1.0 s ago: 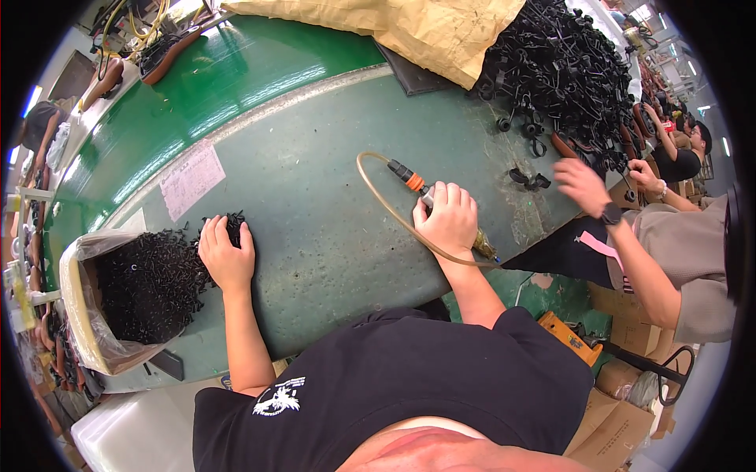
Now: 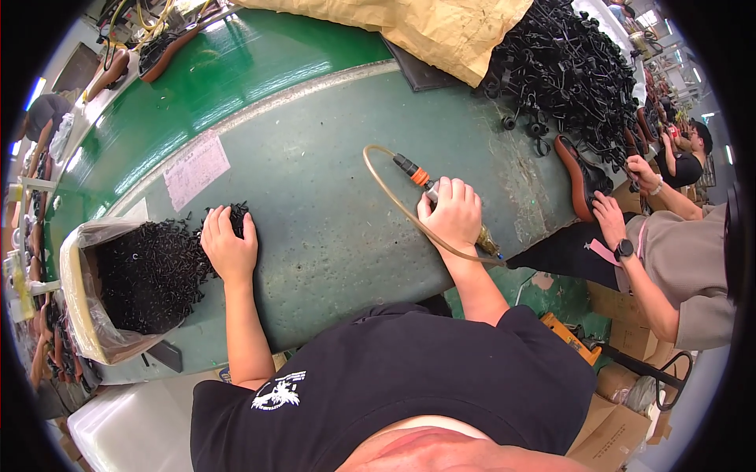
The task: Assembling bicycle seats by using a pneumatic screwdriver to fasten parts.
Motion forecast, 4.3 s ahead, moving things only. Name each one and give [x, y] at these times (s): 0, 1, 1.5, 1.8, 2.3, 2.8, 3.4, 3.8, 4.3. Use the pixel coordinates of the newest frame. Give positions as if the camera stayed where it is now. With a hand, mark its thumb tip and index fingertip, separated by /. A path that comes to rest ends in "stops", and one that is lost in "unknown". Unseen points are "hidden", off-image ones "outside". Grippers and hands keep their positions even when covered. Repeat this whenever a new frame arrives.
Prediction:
pneumatic screwdriver with orange collar: [439, 197] [440, 199] [416, 216] [416, 232] [432, 253] [489, 264] [497, 282] stops
small black screw: hidden hidden hidden hidden hidden [303, 248] [348, 258] [344, 258] [352, 257]
left hand: [242, 217]/[225, 209] [243, 215]/[221, 203] [253, 217]/[248, 210] [250, 240]/[245, 240] [224, 231]/[221, 232] [296, 252]/[292, 239] [344, 261]/[357, 249] stops
right hand: [427, 197]/[442, 182] [422, 195]/[438, 181] [406, 232]/[404, 187] [388, 255]/[395, 206] [400, 256]/[391, 234] [448, 270]/[464, 242] [455, 297]/[466, 267] [452, 292]/[467, 265] [448, 291]/[463, 264]

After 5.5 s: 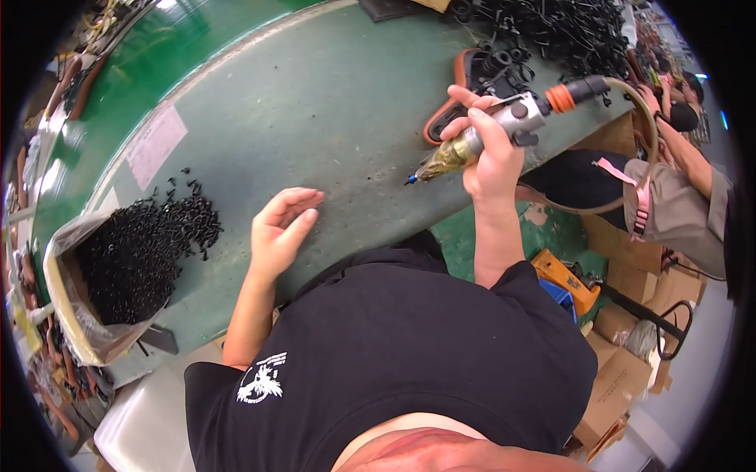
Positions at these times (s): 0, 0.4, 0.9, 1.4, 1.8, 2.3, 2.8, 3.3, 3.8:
pneumatic screwdriver with orange collar: [496, 127] [502, 123] [429, 139] [467, 169] [381, 214] [295, 229] [283, 222] [353, 234] [458, 221]
black and brown bicycle seat: [478, 92] [478, 93] [397, 113] [322, 180] [316, 180] [314, 187] [312, 185] [324, 197] [324, 197]
small black screw: [406, 184] [440, 203] [402, 204] [338, 208] [257, 214] hidden hidden hidden hidden
left hand: [311, 215]/[312, 193] [293, 216]/[292, 199] [293, 191]/[280, 166] [305, 188]/[275, 167] [302, 188]/[272, 171] [312, 191]/[287, 173] [311, 190]/[287, 176] [264, 202]/[249, 192] [193, 158]/[195, 155]
right hand: [472, 114]/[475, 104] [470, 117]/[473, 112] [408, 177]/[400, 154] [428, 218]/[403, 173] [374, 214]/[342, 177] [291, 234]/[280, 205] [275, 221]/[264, 208] [342, 248]/[329, 210] [448, 240]/[461, 193]

